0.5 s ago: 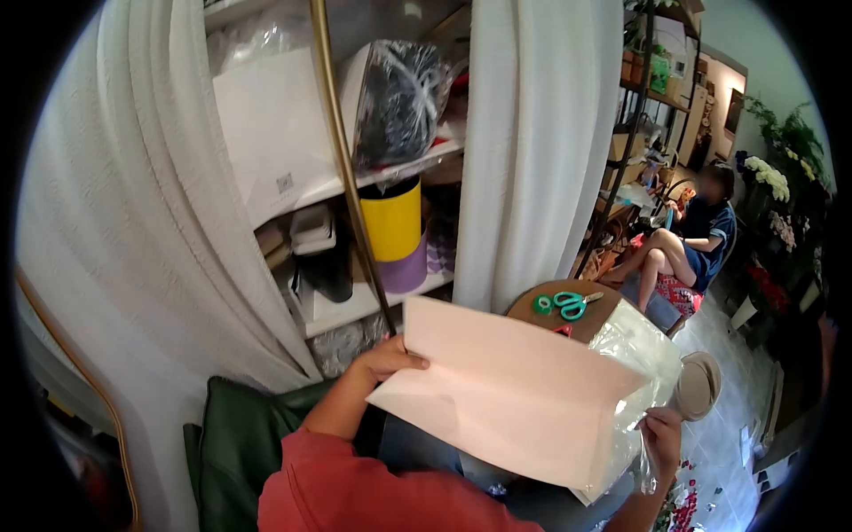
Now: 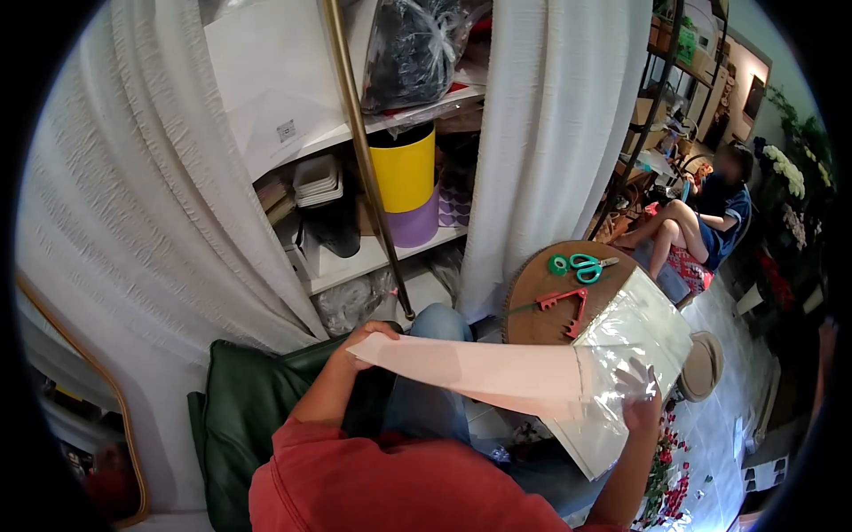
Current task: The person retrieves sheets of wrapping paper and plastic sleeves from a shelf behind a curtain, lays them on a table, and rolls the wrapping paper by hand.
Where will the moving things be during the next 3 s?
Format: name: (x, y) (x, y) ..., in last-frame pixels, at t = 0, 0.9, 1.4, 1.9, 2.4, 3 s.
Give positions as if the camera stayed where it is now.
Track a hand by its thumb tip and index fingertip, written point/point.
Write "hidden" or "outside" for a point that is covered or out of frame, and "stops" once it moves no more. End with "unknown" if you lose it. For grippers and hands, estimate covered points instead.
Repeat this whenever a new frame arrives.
pink wrapping paper with clear plastic edge: (513, 375) (457, 351) (465, 354) (470, 366) (438, 351) hidden
white textured curtain: (166, 193) (166, 193) (166, 193) (118, 197) (73, 238) (117, 240)
left hand: (387, 340)/(396, 341) (370, 396)/(376, 388) (336, 407)/(362, 402) (231, 295)/(201, 276) (173, 356)/(162, 351) (216, 323)/(207, 308)
right hand: (655, 366)/(632, 361) (480, 357)/(471, 348) (491, 335)/(462, 325) (492, 343)/(471, 334) (447, 333)/(425, 327) unknown

